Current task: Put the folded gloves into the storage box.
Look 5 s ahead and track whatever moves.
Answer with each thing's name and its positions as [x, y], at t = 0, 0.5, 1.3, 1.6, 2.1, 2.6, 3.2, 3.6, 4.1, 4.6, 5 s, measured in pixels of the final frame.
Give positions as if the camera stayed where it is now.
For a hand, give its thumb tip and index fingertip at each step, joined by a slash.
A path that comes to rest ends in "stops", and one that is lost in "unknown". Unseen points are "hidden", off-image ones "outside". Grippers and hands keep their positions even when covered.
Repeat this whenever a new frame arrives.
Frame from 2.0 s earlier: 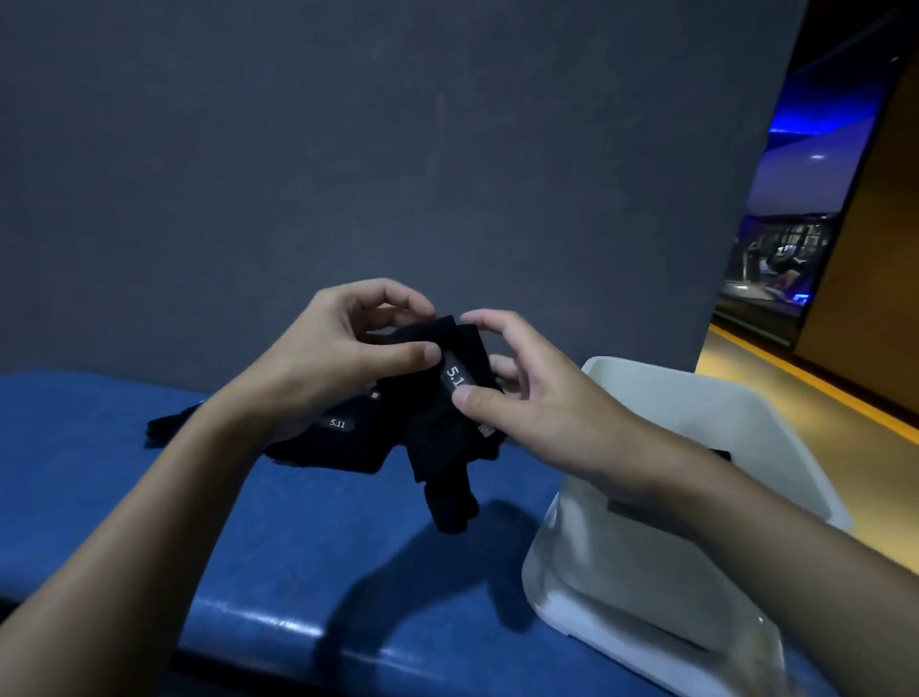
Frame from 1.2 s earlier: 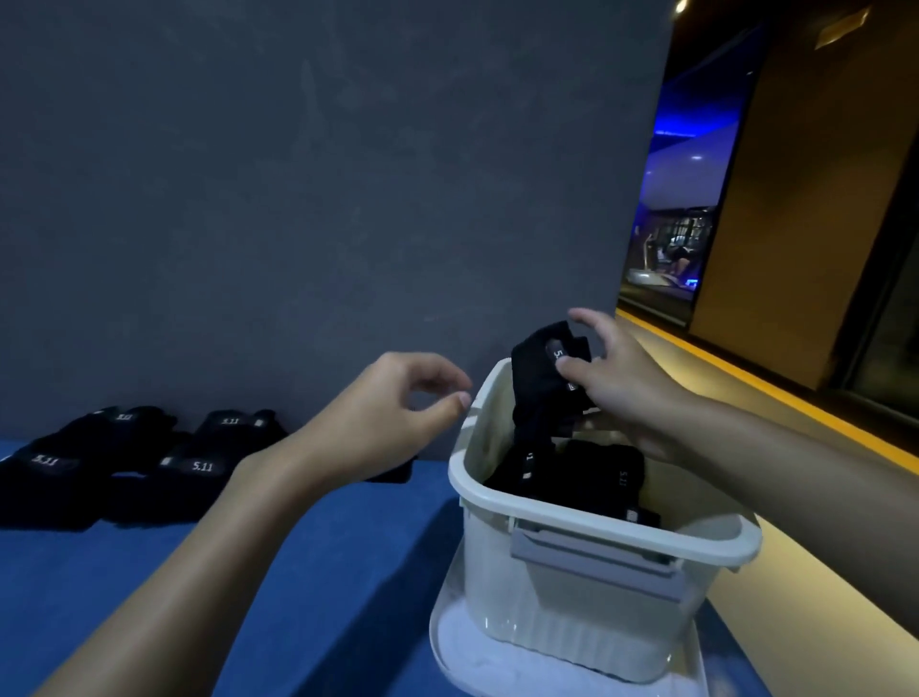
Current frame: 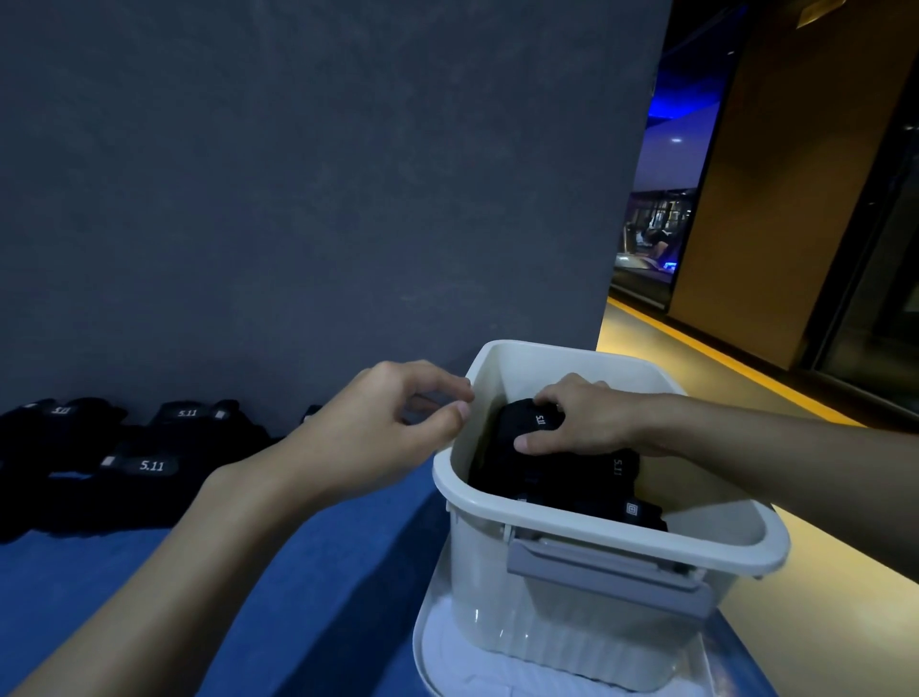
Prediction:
folded black 5.11 gloves: [126, 492] [126, 492] [126, 492] [126, 492] [124, 522] [129, 558] [91, 532] [309, 355] [614, 346] [618, 408] [614, 435]
left hand: [460, 404]/[476, 394] [460, 403]/[478, 396] [183, 446]/[191, 448] [102, 498]/[112, 480] [131, 489]/[118, 471] [135, 525]/[117, 518] [121, 472]/[123, 429] [283, 295]/[275, 232] [608, 300]/[594, 253] [618, 375]/[634, 356] [626, 416]/[641, 392]
right hand: [510, 440]/[534, 408] [504, 442]/[529, 402] [196, 385]/[225, 380] [149, 472]/[171, 448] [157, 480]/[183, 477] [151, 533]/[200, 479] [136, 515]/[168, 438] [345, 356]/[370, 292] [615, 352]/[607, 328] [672, 424]/[657, 377] [672, 463]/[647, 385]

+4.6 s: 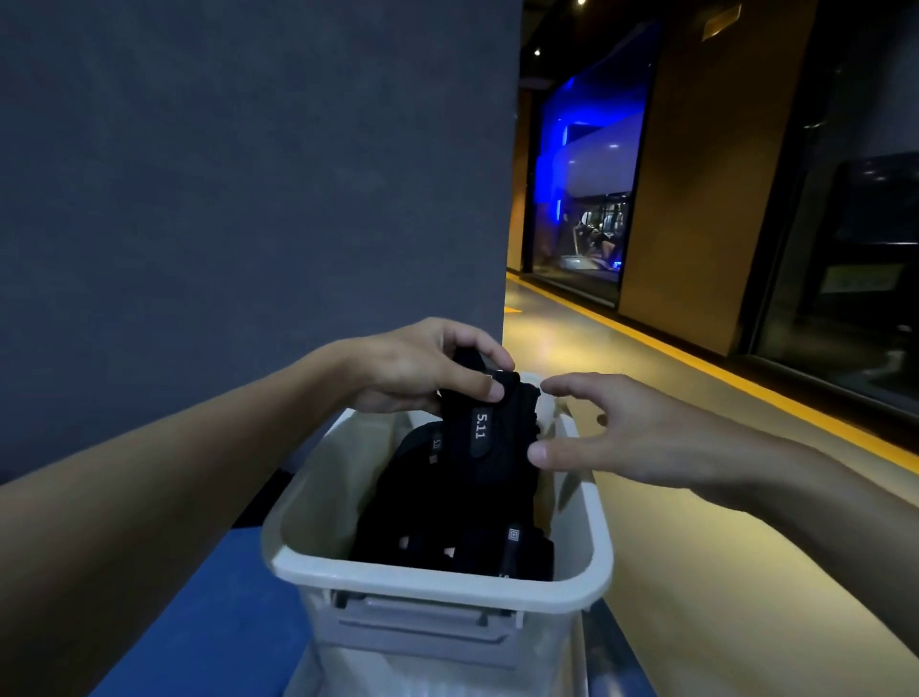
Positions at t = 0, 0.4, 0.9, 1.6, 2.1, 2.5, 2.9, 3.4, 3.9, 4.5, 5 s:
folded black 5.11 gloves: [488, 434] [499, 458] [495, 462] [498, 468] [500, 470] [473, 461] stops
left hand: [493, 398]/[509, 377] [513, 436]/[529, 409] [498, 441]/[508, 406] [492, 481]/[505, 425] [505, 463]/[517, 420] [435, 457]/[448, 429] [23, 518]/[54, 501] outside outside outside outside
right hand: [525, 449]/[519, 400] [530, 488]/[526, 404] [533, 489]/[536, 394] [536, 489]/[530, 400] [532, 477]/[544, 391] [463, 461]/[477, 400] [26, 544]/[82, 490] outside outside outside outside

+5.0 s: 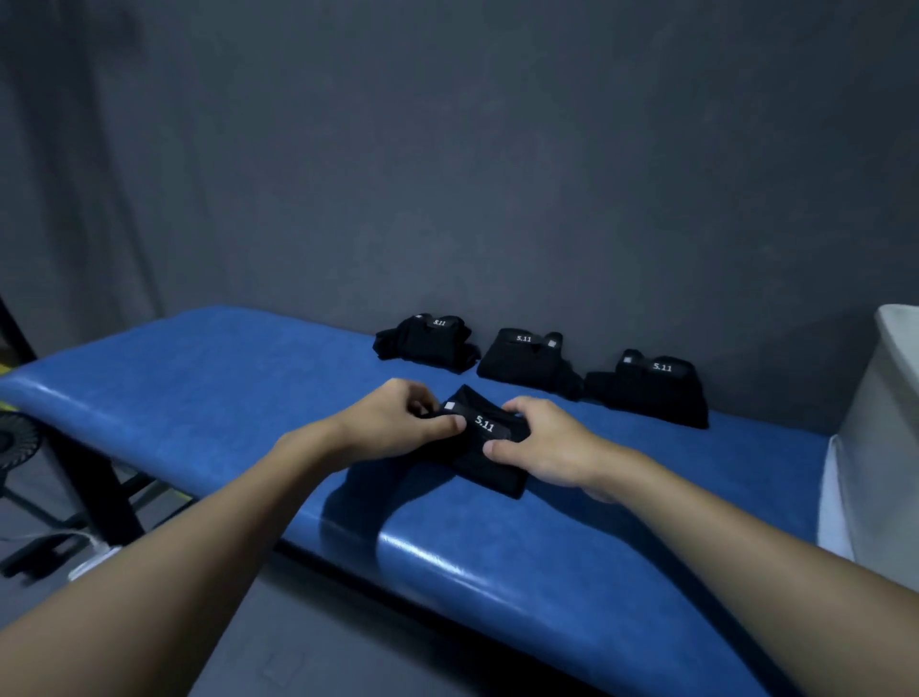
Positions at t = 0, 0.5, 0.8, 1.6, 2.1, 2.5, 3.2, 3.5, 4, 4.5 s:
folded black 5.11 gloves: [475, 441] [592, 541] [605, 554] [684, 519] [835, 322] outside outside outside outside outside
left hand: [462, 421]/[439, 426] [545, 469]/[520, 474] [547, 480]/[526, 481] [599, 433]/[583, 399] [735, 259]/[669, 209] outside outside outside outside outside
right hand: [480, 447]/[491, 431] [560, 522]/[559, 497] [568, 533]/[563, 492] [634, 451]/[618, 473] [740, 318]/[726, 300] outside outside outside outside outside

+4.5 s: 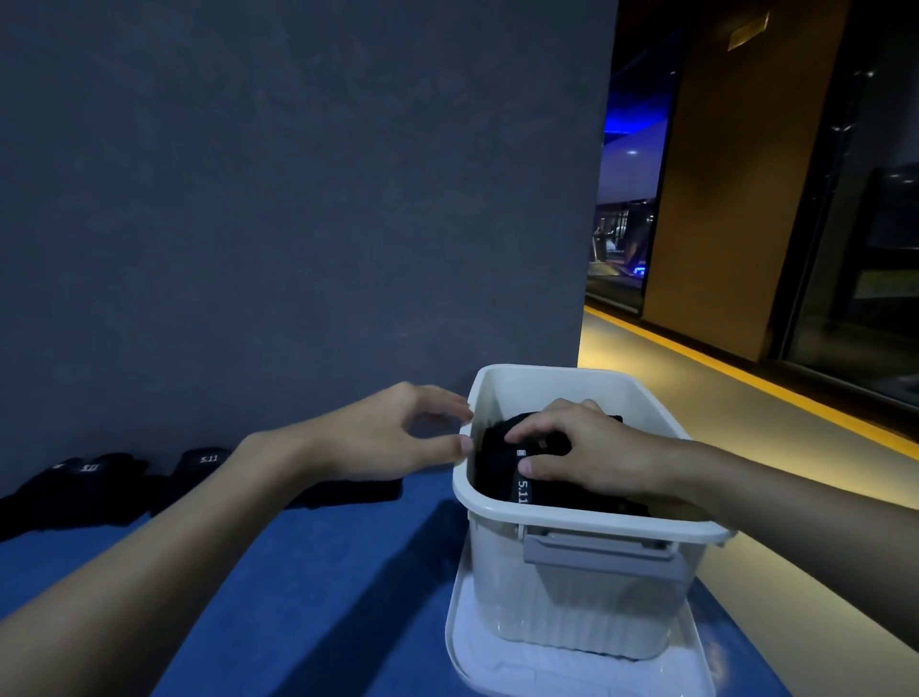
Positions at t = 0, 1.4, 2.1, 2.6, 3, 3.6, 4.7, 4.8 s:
folded black 5.11 gloves: [352, 492] [323, 480] [314, 531] [303, 609] [294, 627] [272, 586] [606, 447] [608, 461]
left hand: [474, 437]/[492, 424] [228, 592]/[225, 550] [263, 534]/[246, 504] [302, 556]/[292, 577] [297, 584]/[281, 564] [274, 505]/[279, 474] [603, 411]/[622, 387] [607, 431]/[627, 411]
right hand: [513, 461]/[497, 435] [312, 478]/[330, 450] [324, 516]/[340, 495] [303, 598]/[326, 552] [294, 630]/[333, 544] [290, 556]/[304, 493] [668, 403]/[639, 399] [666, 403]/[641, 397]

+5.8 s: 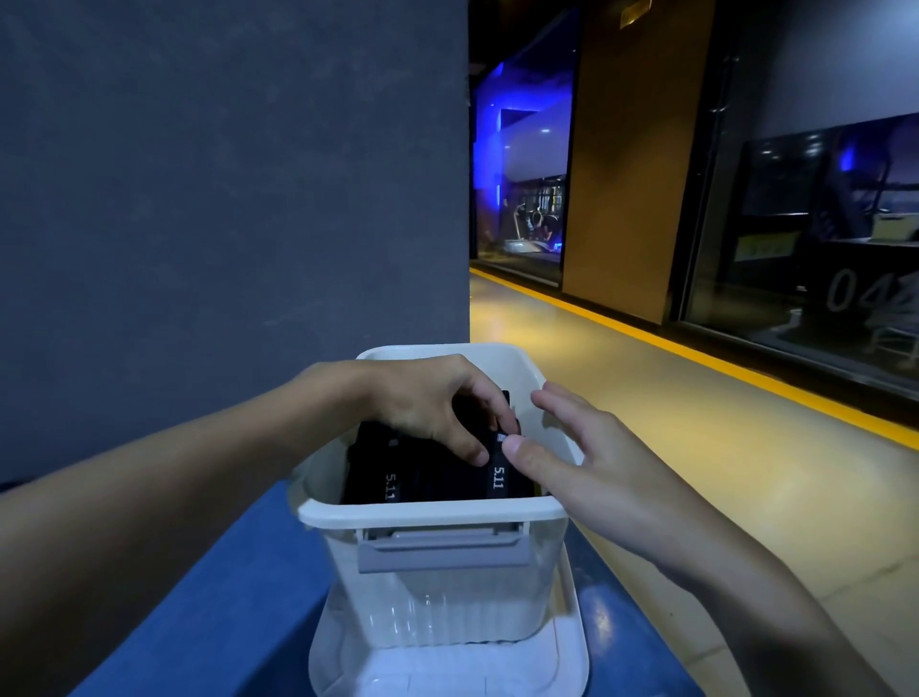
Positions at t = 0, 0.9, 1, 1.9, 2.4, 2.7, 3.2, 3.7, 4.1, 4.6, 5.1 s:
folded black 5.11 gloves: [482, 467] [467, 455] stops
folded black 5.11 gloves: [20, 523] [20, 523] [20, 523] [20, 523] [32, 532] [79, 563] [110, 642] [63, 650] [23, 558] [145, 395] [392, 357]
left hand: [491, 459]/[519, 437] [415, 408]/[437, 374] [353, 416]/[373, 381] outside outside [29, 547]/[11, 522] [62, 623]/[49, 587] [13, 617]/[25, 546] outside [141, 323]/[98, 259] [319, 396]/[326, 373]
right hand: [503, 429]/[526, 370] [447, 411]/[454, 357] [368, 430]/[386, 374] outside/[65, 485] [17, 531]/[56, 503] [47, 572]/[89, 526] [91, 657]/[118, 597] [36, 673]/[63, 590] [41, 546]/[73, 461] [175, 374]/[169, 250] [399, 340]/[403, 315]

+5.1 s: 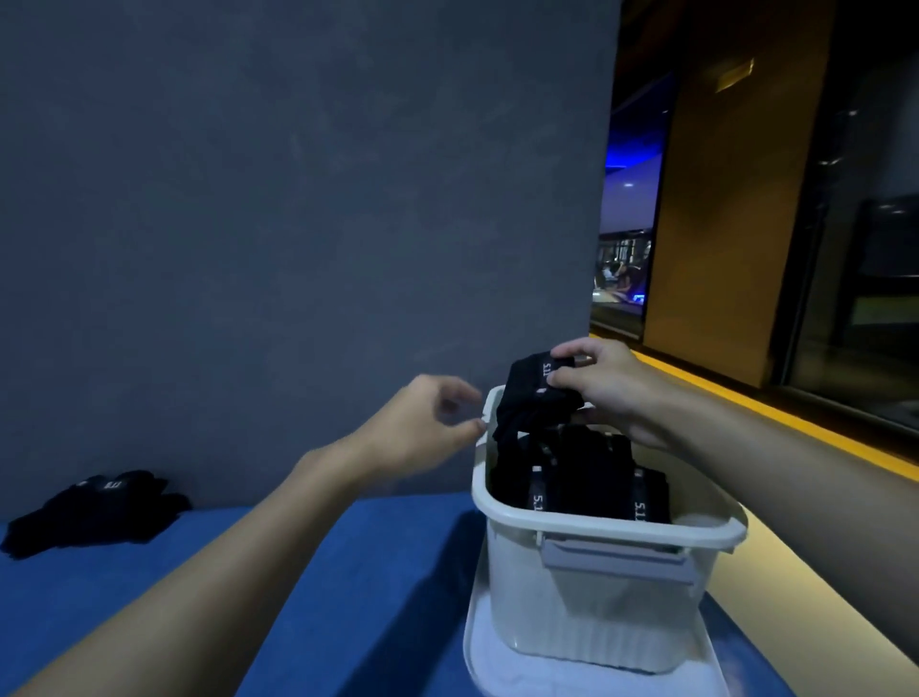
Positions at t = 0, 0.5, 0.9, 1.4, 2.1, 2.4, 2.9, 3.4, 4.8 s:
folded black 5.11 gloves: [540, 394] [525, 427] [528, 431] [525, 439] stops
folded black 5.11 gloves: [98, 512] [98, 512] [98, 512] [98, 512] [98, 512] [96, 507] [127, 525] [188, 449] [609, 404]
left hand: [486, 420]/[488, 402] [488, 437]/[496, 432] [487, 437]/[496, 434] [350, 429]/[358, 426] [49, 554]/[54, 500] [47, 563]/[48, 506] [86, 529]/[79, 488] [169, 419]/[132, 383] [614, 417]/[611, 385]
right hand: [547, 380]/[546, 359] [527, 408]/[535, 399] [517, 430]/[529, 406] [405, 399]/[414, 384] [119, 518]/[144, 478] [72, 518]/[116, 473] [120, 543]/[140, 517] [177, 487]/[191, 458] [614, 406]/[627, 406]

